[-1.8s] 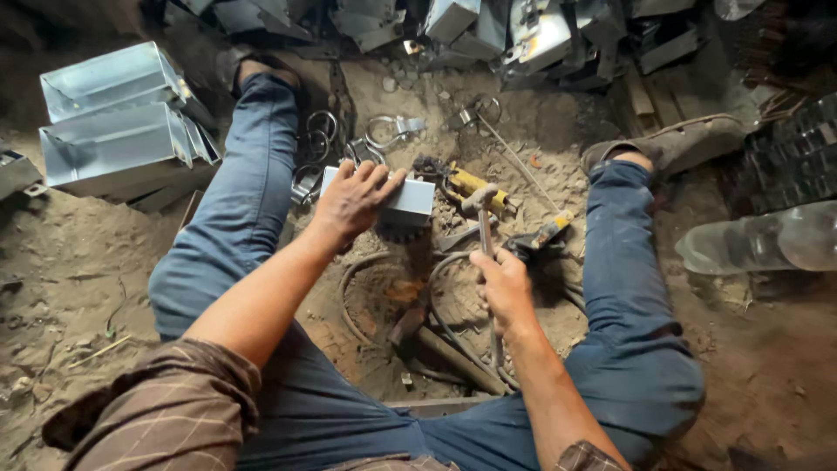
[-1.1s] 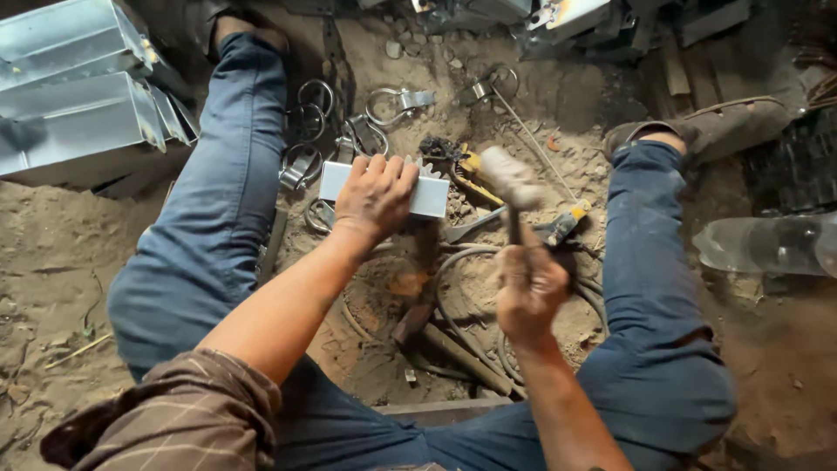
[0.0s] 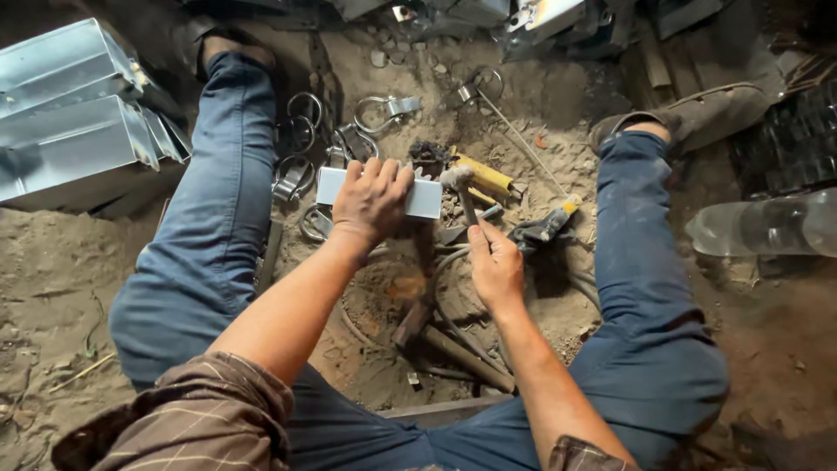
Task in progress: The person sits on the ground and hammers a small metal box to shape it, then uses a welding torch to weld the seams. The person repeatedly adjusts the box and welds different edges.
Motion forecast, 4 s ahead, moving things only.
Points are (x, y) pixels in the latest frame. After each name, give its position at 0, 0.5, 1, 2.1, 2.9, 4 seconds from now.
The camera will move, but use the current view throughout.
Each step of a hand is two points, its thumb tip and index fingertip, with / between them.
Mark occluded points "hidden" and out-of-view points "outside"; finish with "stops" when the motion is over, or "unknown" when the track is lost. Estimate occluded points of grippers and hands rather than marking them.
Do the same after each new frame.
ball-peen hammer with metal handle: (472, 224) (473, 244) (478, 254) (464, 244) (478, 223) (501, 224)
right hand: (473, 227)/(473, 214) (484, 253)/(471, 272) (474, 265)/(467, 280) (460, 246)/(469, 256) (476, 230)/(484, 250) (502, 226)/(491, 248)

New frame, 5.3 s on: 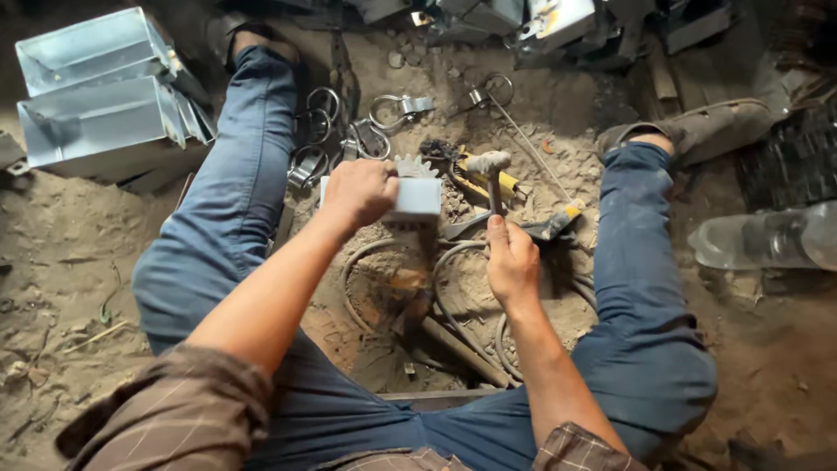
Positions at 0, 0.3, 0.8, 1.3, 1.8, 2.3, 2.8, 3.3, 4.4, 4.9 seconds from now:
small open sheet-metal box: (386, 196) (383, 194) (384, 193) (423, 178) (455, 183) (462, 189) (468, 192) (471, 187) (391, 201) (388, 206)
ball-peen hammer with metal handle: (497, 213) (505, 243) (472, 242) (533, 242) (528, 233) (465, 222) (523, 228) (519, 234) (530, 234) (471, 247)
left hand: (400, 176)/(390, 179) (407, 161)/(390, 183) (407, 158)/(391, 183) (387, 141)/(391, 172) (411, 172)/(416, 170) (412, 175)/(417, 171) (417, 173)/(427, 182) (419, 171)/(428, 181) (408, 160)/(397, 182) (408, 162)/(391, 182)
right hand: (494, 216)/(491, 241) (497, 249)/(482, 260) (472, 250)/(472, 260) (531, 251)/(514, 272) (538, 262)/(535, 282) (462, 239)/(480, 259) (513, 244)/(518, 264) (504, 242)/(505, 270) (507, 244)/(500, 261) (470, 249)/(474, 262)

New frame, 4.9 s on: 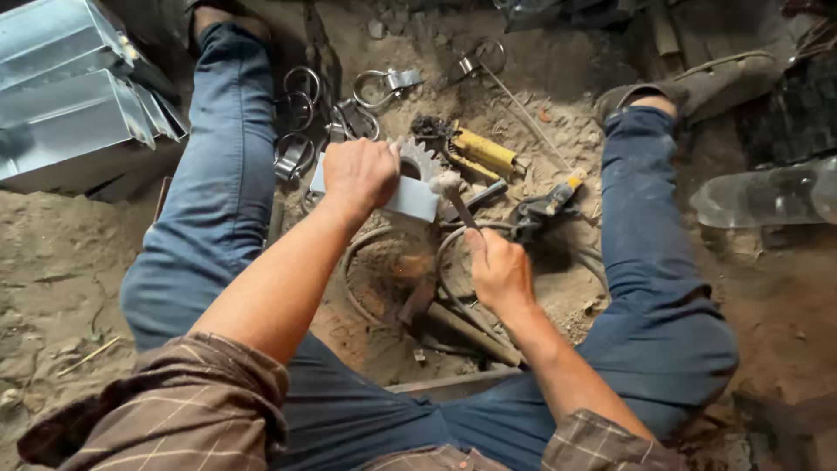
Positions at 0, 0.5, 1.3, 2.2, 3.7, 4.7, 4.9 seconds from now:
small open sheet-metal box: (381, 190) (398, 203) (445, 197) (395, 167) (384, 211) stops
ball-peen hammer with metal handle: (471, 226) (516, 225) (514, 240) (513, 230) (519, 121) (517, 215) (508, 209)
left hand: (398, 141)/(382, 164) (394, 146)/(372, 173) (465, 235)/(430, 210) (374, 199)/(407, 123) (391, 207)/(385, 215) (390, 200)/(383, 211) (391, 198)/(383, 208)
right hand: (469, 229)/(474, 242) (508, 221)/(503, 246) (495, 223)/(495, 226) (522, 242)/(503, 255) (532, 156)/(516, 180) (514, 224)/(504, 239) (504, 225)/(498, 232)

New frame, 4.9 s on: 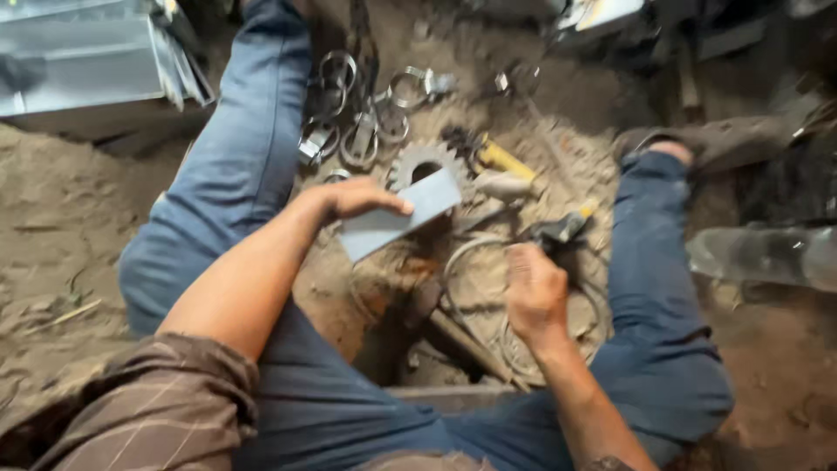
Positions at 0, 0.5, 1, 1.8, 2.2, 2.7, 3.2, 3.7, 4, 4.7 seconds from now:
small open sheet-metal box: (399, 215) (412, 203) (451, 178) (456, 181) (424, 177) (422, 171) (417, 178) (419, 168) (441, 162) (446, 187)
ball-peen hammer with metal handle: (518, 235) (538, 252) (573, 265) (547, 265) (519, 266) (552, 229) (533, 235) (554, 233) (565, 256) (521, 250)
left hand: (403, 203)/(391, 210) (414, 224)/(417, 172) (449, 233)/(423, 157) (448, 225)/(433, 147) (440, 219)/(416, 141) (410, 144)/(409, 148) (403, 141)/(403, 145) (408, 138)/(410, 134) (419, 141)/(421, 126) (410, 163)/(424, 135)
right hand: (512, 251)/(504, 256) (542, 260)/(529, 281) (573, 276)/(546, 291) (547, 273)/(530, 296) (521, 277)/(512, 293) (554, 248)/(540, 266) (535, 249)/(524, 266) (556, 244)/(539, 261) (570, 266)/(550, 289) (523, 248)/(514, 264)

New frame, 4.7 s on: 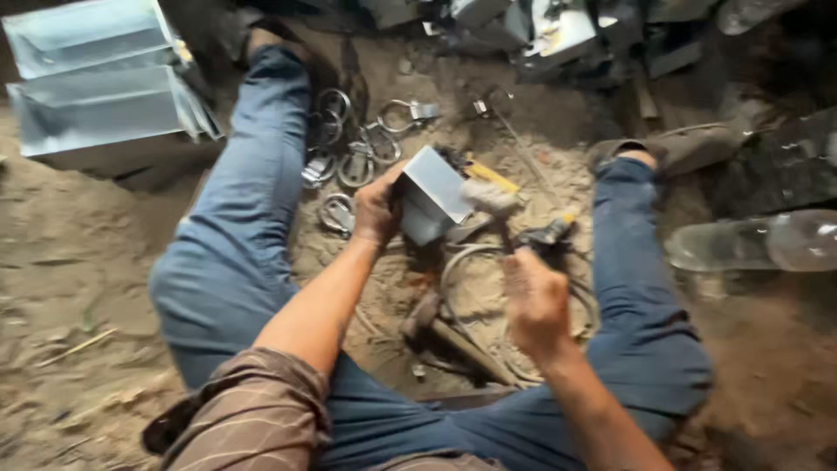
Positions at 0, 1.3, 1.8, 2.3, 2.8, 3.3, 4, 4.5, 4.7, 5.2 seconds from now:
small open sheet-metal box: (432, 195) (446, 232) (448, 248) (442, 233) (410, 185) (413, 194) (412, 229) (403, 239) stops
ball-peen hammer with metal handle: (507, 246) (514, 266) (514, 269) (501, 275) (498, 244) (501, 241) (536, 249) (539, 234) (483, 228) (486, 239)
left hand: (395, 175)/(406, 148) (434, 209)/(437, 193) (438, 215)/(439, 190) (429, 264)/(432, 247) (399, 221)/(412, 214) (416, 232)/(424, 155) (425, 240)/(405, 207) (417, 232)/(397, 234) stops
right hand: (509, 243)/(502, 259) (471, 270)/(492, 257) (478, 253)/(492, 255) (476, 252)/(482, 260) (506, 249)/(495, 260) (506, 264)/(505, 230) (527, 259)/(539, 229) (530, 263)/(546, 227) (485, 238)/(482, 207) (492, 260)/(490, 226)

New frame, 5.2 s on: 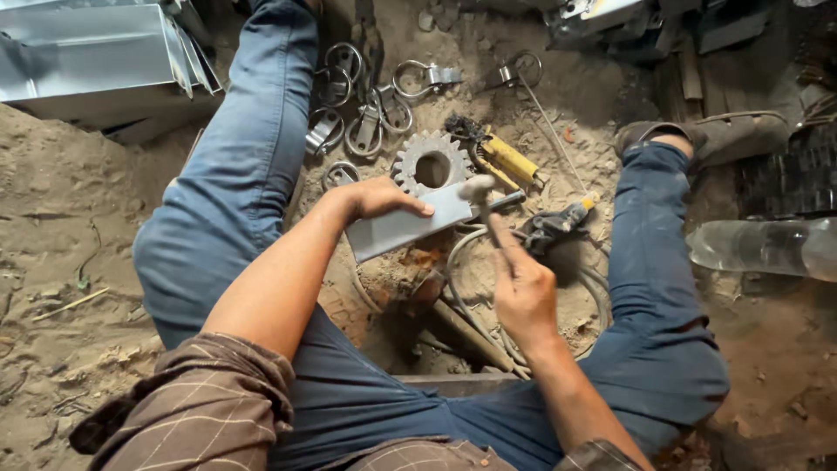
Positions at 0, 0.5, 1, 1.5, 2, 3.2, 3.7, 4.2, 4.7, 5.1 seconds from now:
small open sheet-metal box: (409, 221) (406, 220) (418, 193) (437, 154) (433, 159) (442, 158) (455, 175) (475, 202) (487, 205) (497, 205)
ball-peen hammer with metal handle: (494, 233) (527, 240) (530, 249) (576, 224) (507, 232) (513, 234) (524, 266) (499, 275) (472, 302) (472, 302)
left hand: (426, 215)/(407, 217) (424, 210)/(402, 214) (434, 196)/(435, 143) (444, 199)/(407, 119) (447, 200)/(412, 122) (450, 201)/(418, 121) (450, 203)/(431, 121) (474, 197)/(468, 151) (479, 223)/(474, 147) (506, 246)/(466, 150)
right hand: (498, 256)/(500, 220) (519, 261)/(527, 225) (525, 267)/(537, 236) (558, 253)/(579, 212) (507, 256)/(512, 213) (508, 259)/(512, 220) (508, 274)/(536, 241) (474, 278)/(493, 257) (471, 277)/(485, 246) (474, 264)/(518, 216)

